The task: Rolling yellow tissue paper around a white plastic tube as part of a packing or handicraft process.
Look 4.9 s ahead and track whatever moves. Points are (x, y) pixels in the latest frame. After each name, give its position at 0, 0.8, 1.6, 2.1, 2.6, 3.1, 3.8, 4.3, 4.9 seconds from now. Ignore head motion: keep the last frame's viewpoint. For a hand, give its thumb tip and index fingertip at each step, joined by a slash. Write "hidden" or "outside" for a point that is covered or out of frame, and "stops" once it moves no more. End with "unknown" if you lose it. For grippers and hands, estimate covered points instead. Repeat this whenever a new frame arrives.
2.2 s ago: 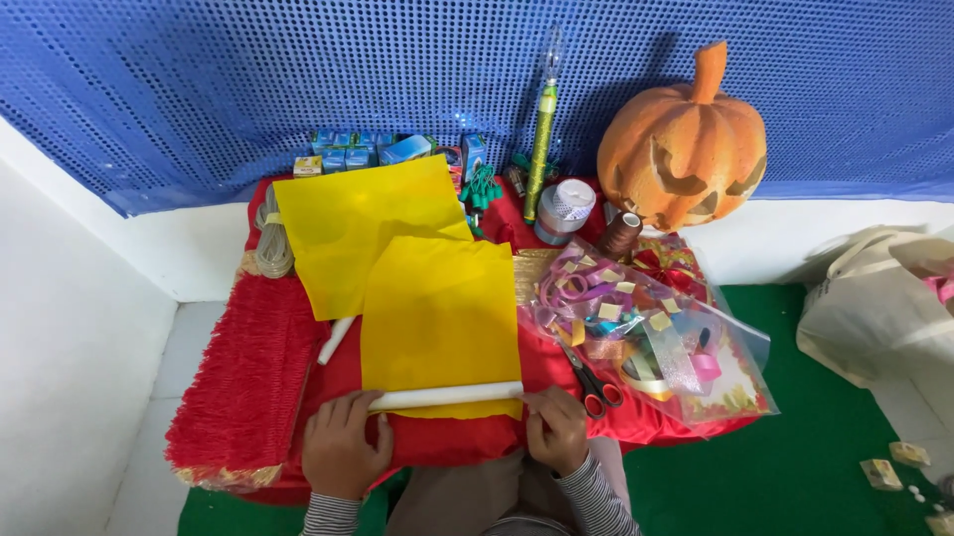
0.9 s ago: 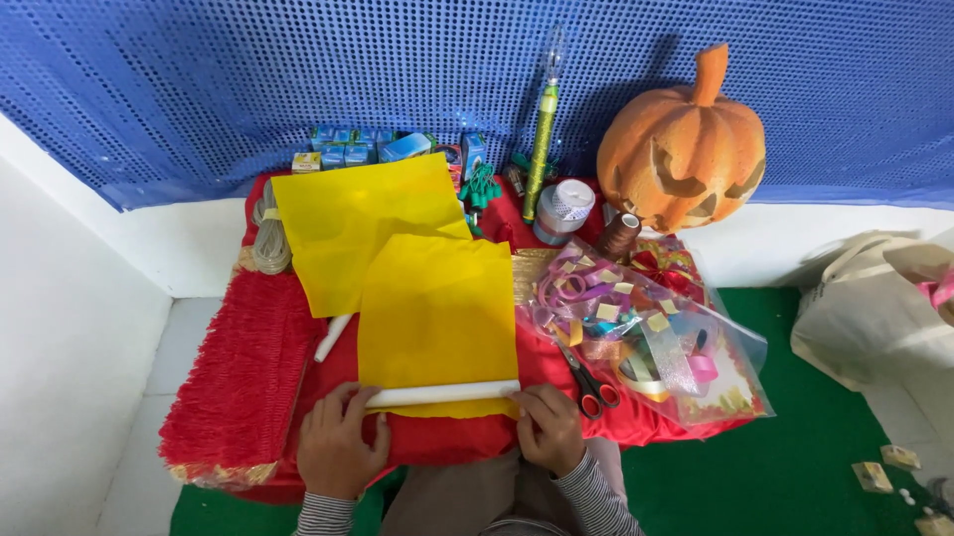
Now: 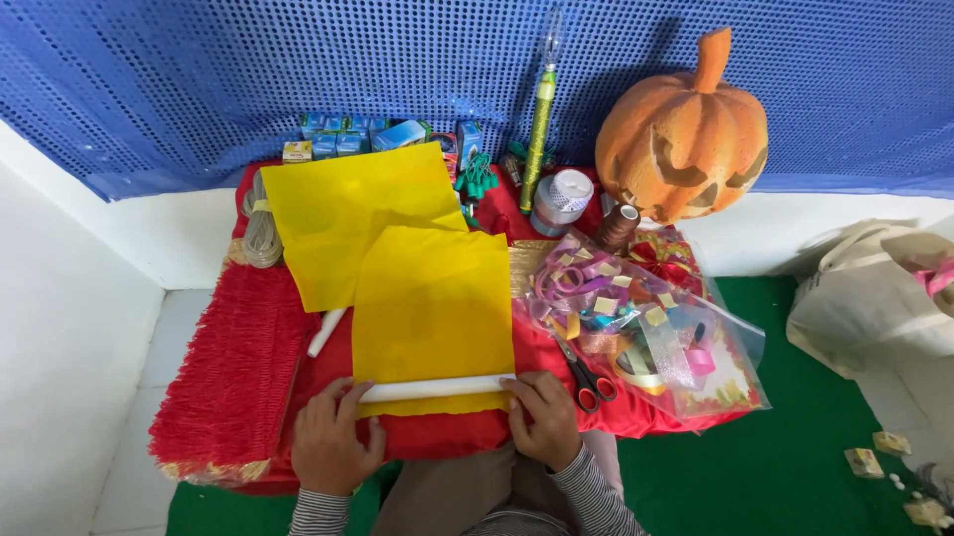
white plastic tube: (437, 387) (438, 387) (433, 387) (434, 384) (491, 347) (507, 347) (473, 387) (459, 397) (457, 405)
yellow tissue paper sheet: (434, 320) (434, 320) (434, 320) (434, 320) (462, 342) (482, 355) (457, 350) stops
left hand: (379, 414)/(364, 382) (383, 415)/(361, 375) (385, 417)/(365, 377) (377, 416)/(356, 389) (475, 459)/(466, 436) (470, 403)/(457, 370) (452, 444)/(441, 410) (414, 444)/(407, 402) (364, 430)/(348, 381)
right hand: (512, 397)/(505, 380) (515, 396)/(508, 368) (509, 395)/(498, 376) (496, 393)/(488, 364) (542, 391)/(543, 371) (554, 390)/(556, 373) (529, 401)/(522, 382) (520, 406)/(510, 384) (517, 409)/(503, 388)

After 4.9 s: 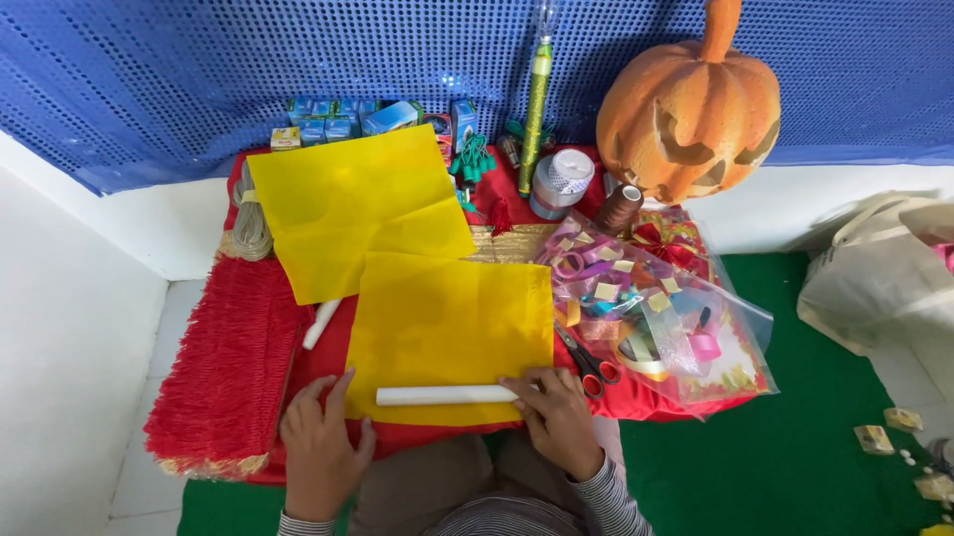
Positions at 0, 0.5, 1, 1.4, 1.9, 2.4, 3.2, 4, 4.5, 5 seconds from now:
left hand: (364, 421)/(345, 372) (385, 427)/(337, 372) (373, 428)/(346, 377) (364, 434)/(359, 386) (361, 433)/(360, 385) (364, 422)/(352, 379) (377, 411)/(380, 387) (377, 404)/(373, 387) stops
right hand: (517, 398)/(502, 376) (515, 401)/(499, 377) (565, 408)/(546, 353) (551, 401)/(537, 361) (554, 409)/(530, 365) (551, 409)/(529, 367) (542, 404)/(520, 384) (511, 424)/(511, 390) (516, 411)/(516, 394) (512, 405)/(524, 392)

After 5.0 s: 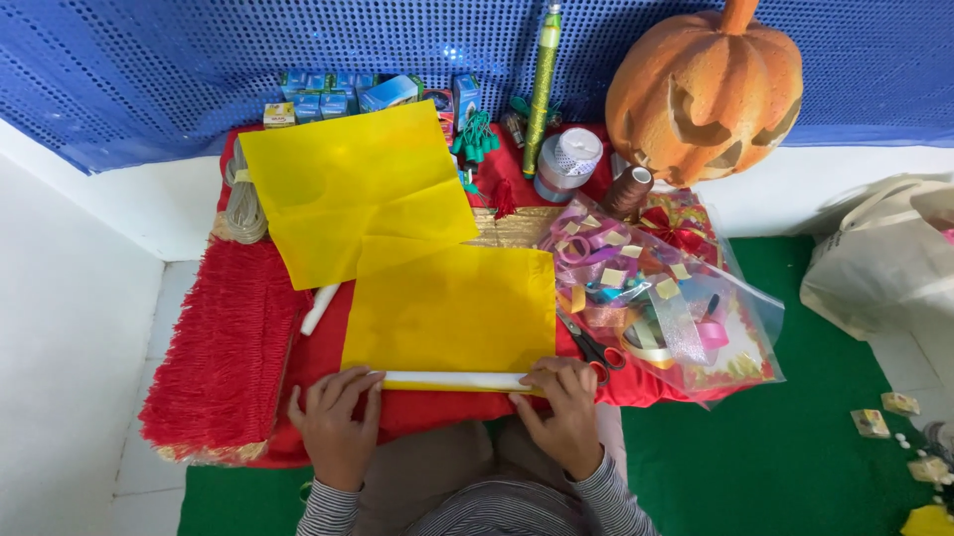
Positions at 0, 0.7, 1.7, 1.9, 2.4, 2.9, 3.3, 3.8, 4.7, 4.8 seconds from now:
left hand: (378, 386)/(373, 372) (379, 387)/(374, 371) (439, 378)/(431, 374) (440, 377)/(431, 374) (440, 383)/(429, 382) (448, 389)/(426, 383) stops
right hand: (513, 392)/(526, 379) (452, 384)/(457, 376) (457, 379)/(461, 380) (456, 377)/(460, 376) (461, 381)/(458, 370) (460, 383)/(458, 372) (459, 384)/(455, 369) (530, 357)/(526, 339) (672, 302)/(673, 293) (674, 301)/(670, 296)

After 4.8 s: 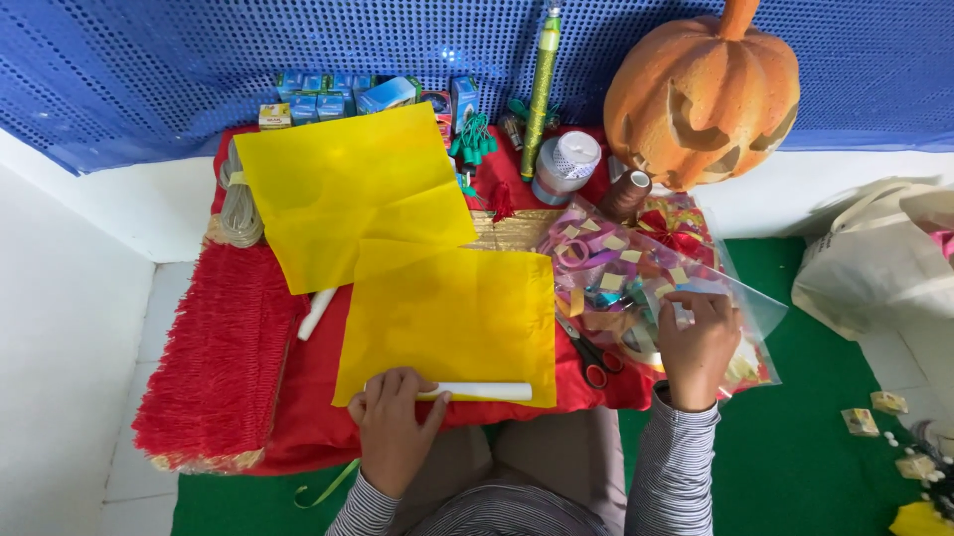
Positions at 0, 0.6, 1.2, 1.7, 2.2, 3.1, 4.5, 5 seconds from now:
right hand: (672, 303)/(669, 298) (711, 303)/(710, 303) (689, 310)/(688, 312) (654, 315)/(653, 310) (646, 303)/(655, 276) (703, 309)/(702, 297) (632, 298)/(630, 289) (634, 301)/(630, 292)

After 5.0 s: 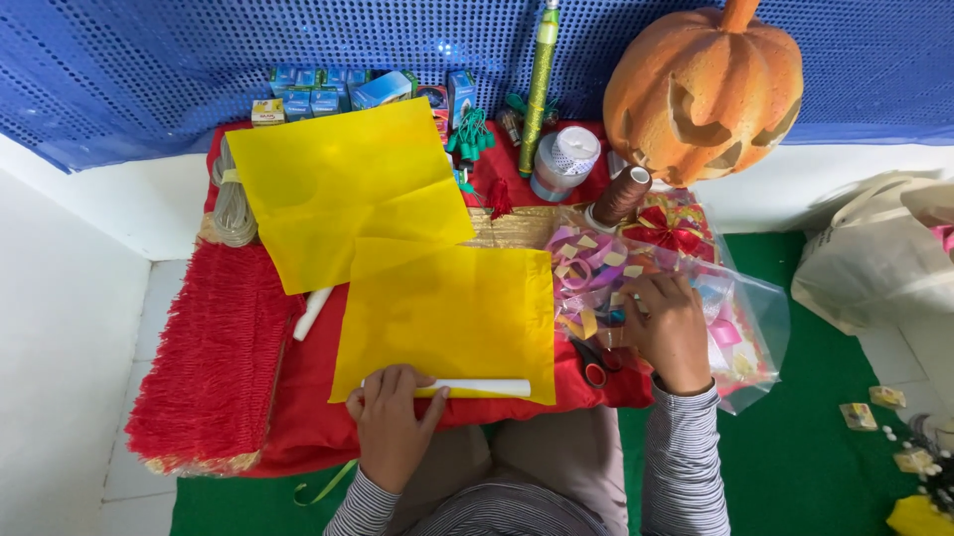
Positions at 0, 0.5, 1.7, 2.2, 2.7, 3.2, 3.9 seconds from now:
small beige piece of tape: (639, 304) (640, 304) (560, 337) (451, 357) (456, 353) (449, 384) (448, 389)
right hand: (632, 299)/(628, 290) (633, 300)/(630, 291) (569, 340)/(571, 337) (453, 392)/(455, 355) (456, 386)/(462, 353) (465, 382)/(461, 382) (452, 391)/(457, 388)

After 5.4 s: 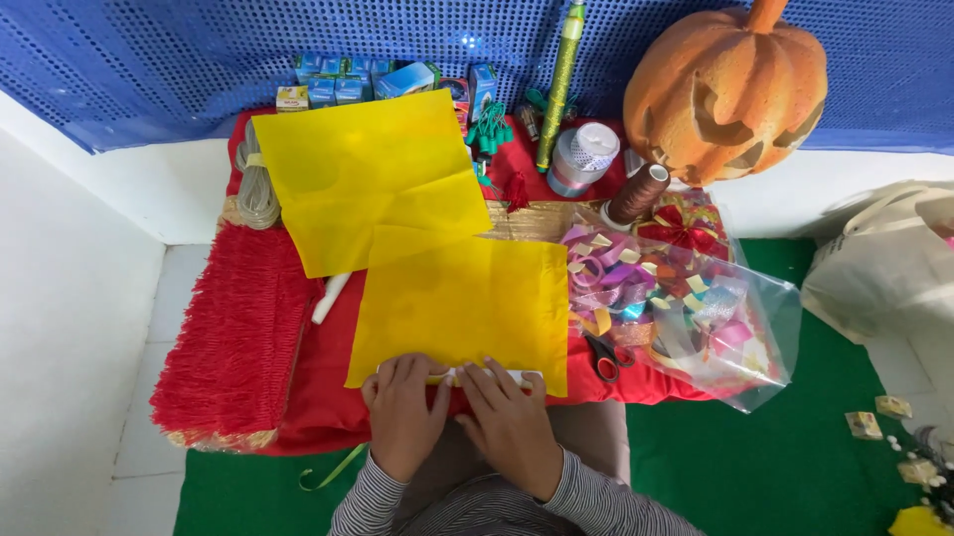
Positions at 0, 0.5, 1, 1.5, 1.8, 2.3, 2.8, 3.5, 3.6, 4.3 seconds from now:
white plastic tube: (455, 374) (463, 373) (464, 370) (459, 365) (457, 365) (460, 363) (466, 363) (462, 360) stops
left hand: (447, 380)/(439, 376) (450, 374)/(441, 370) (450, 366)/(437, 364) (438, 354)/(428, 354) (443, 376)/(441, 358) (430, 378)/(434, 357) (424, 375)/(429, 351) (418, 372)/(419, 346) (417, 372)/(419, 345) (410, 364)/(408, 342)
right hand: (459, 415)/(459, 370) (524, 369)/(524, 345) (482, 387)/(477, 375) (472, 379)/(463, 365) (469, 378)/(463, 363) (483, 378)/(474, 360) (512, 376)/(510, 358) (518, 370)/(512, 349) (518, 369)/(512, 349) (523, 361)/(522, 346)

